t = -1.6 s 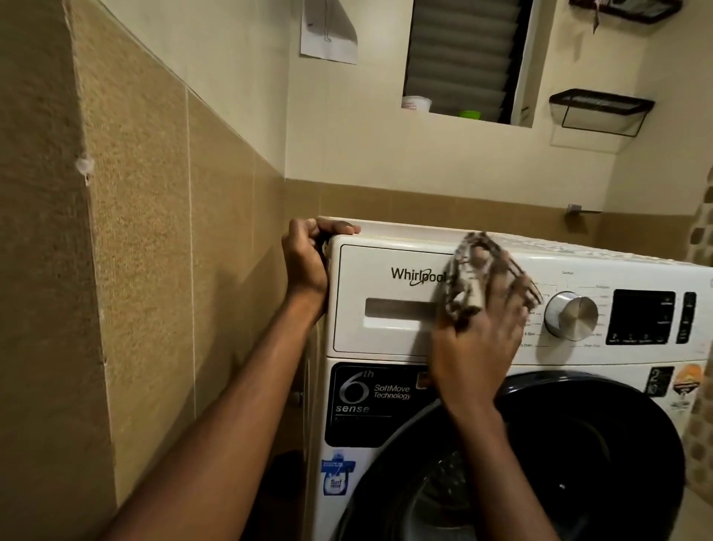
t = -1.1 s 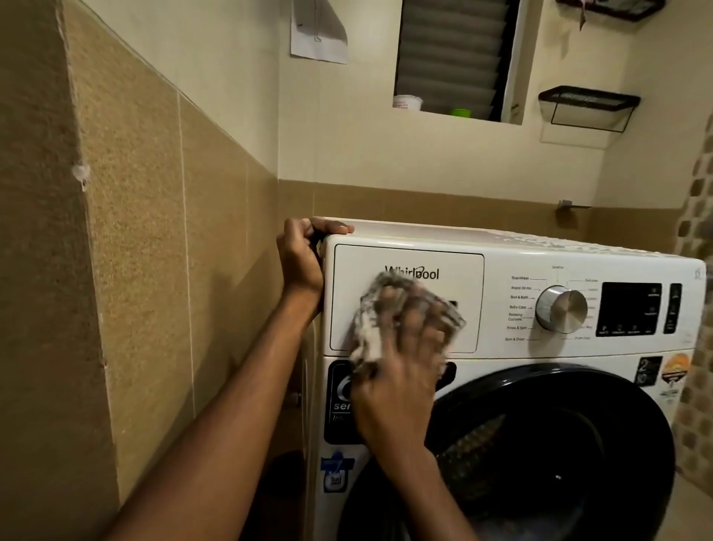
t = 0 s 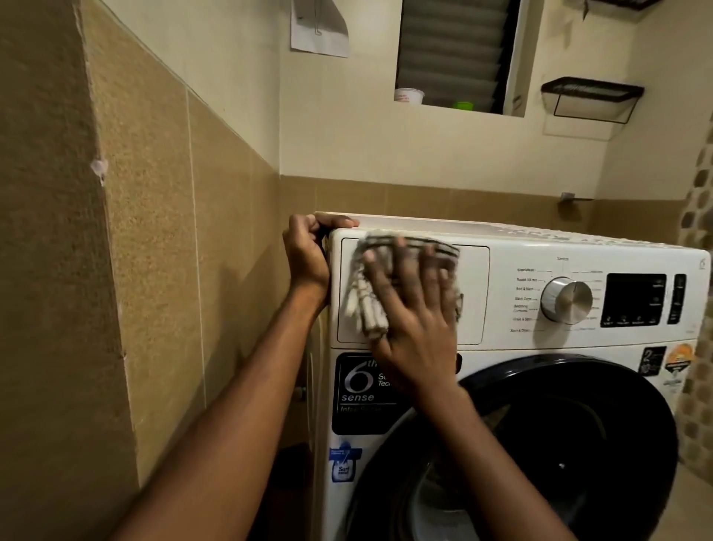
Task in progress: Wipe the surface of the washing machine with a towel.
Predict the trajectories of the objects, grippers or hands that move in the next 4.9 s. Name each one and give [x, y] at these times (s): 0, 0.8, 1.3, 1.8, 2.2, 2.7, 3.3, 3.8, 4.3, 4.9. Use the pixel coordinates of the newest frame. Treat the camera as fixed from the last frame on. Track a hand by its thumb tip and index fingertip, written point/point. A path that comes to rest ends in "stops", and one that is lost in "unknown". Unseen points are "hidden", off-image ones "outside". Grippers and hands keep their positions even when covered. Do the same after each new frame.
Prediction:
checkered towel: [401, 279] [379, 273] [475, 283] [430, 282] [377, 266] [424, 233] [337, 322] [382, 248] [411, 298] [405, 289]
left hand: [314, 217]/[353, 228] [315, 219]/[351, 227] [313, 219]/[352, 229] [314, 218]/[352, 227] [314, 218]/[350, 227] [307, 216]/[348, 227] [296, 201]/[319, 206] [311, 221]/[344, 225] stops
right hand: [370, 308]/[376, 251] [368, 304]/[353, 253] [441, 308]/[484, 262] [396, 306]/[421, 250] [360, 298]/[357, 240] [395, 263]/[412, 210] [335, 371]/[315, 324] [359, 286]/[352, 224] [393, 329]/[395, 275] [375, 322]/[385, 260]

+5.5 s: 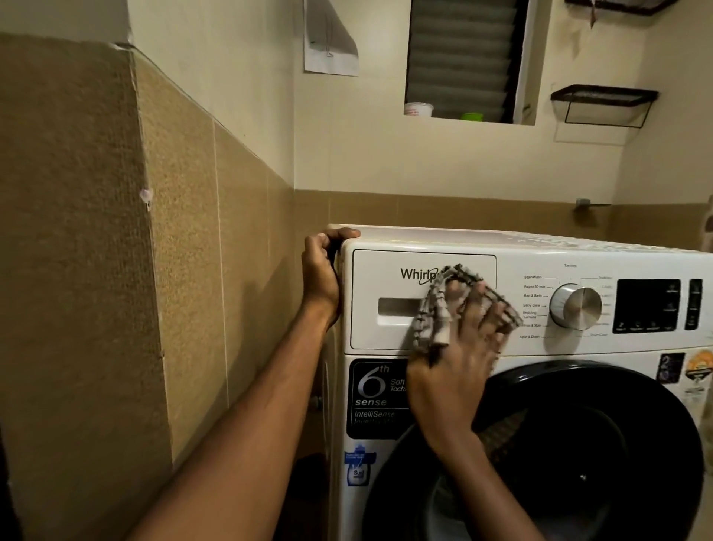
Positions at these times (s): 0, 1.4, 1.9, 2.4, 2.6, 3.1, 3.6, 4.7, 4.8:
checkered towel: [459, 309] [420, 328] [427, 325] [415, 326] [429, 327] [432, 331] [424, 329] [519, 319] [512, 285]
right hand: [423, 328]/[461, 284] [414, 349]/[410, 308] [411, 334]/[413, 311] [400, 334]/[396, 309] [412, 337]/[419, 306] [417, 348]/[408, 308] [416, 350]/[416, 311] [496, 314]/[500, 304] [502, 283]/[511, 260]

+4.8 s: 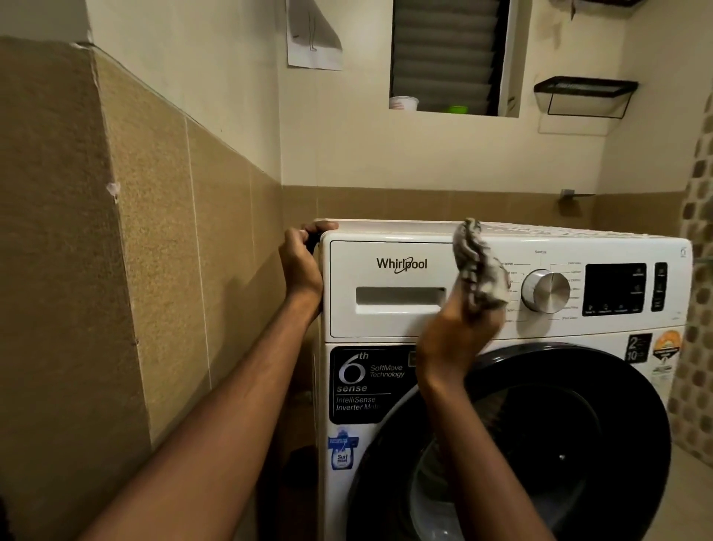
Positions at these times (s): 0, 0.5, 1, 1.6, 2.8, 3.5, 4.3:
checkered towel: [479, 270] [460, 270] [432, 298] [423, 282] outside outside outside
left hand: [304, 234]/[336, 231] [304, 234]/[336, 231] [305, 234]/[336, 230] [302, 232]/[335, 230] outside outside outside
right hand: [469, 269]/[478, 247] [428, 290]/[453, 242] [403, 321]/[429, 273] [393, 307]/[409, 256] outside outside outside

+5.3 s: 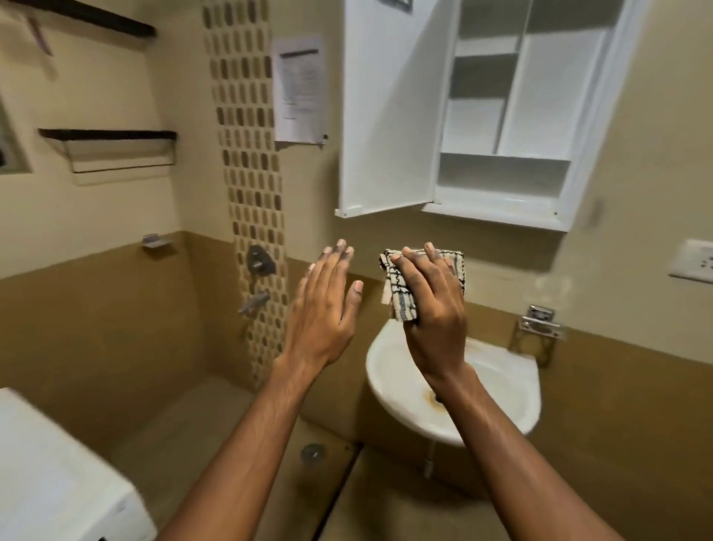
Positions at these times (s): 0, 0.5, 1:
checkered towel: [421, 281] [495, 286] [538, 305]
left hand: [357, 282]/[350, 247] [443, 278]/[445, 257] [499, 292]/[499, 280]
right hand: [414, 282]/[406, 253] [504, 307]/[488, 264] [543, 317]/[539, 292]

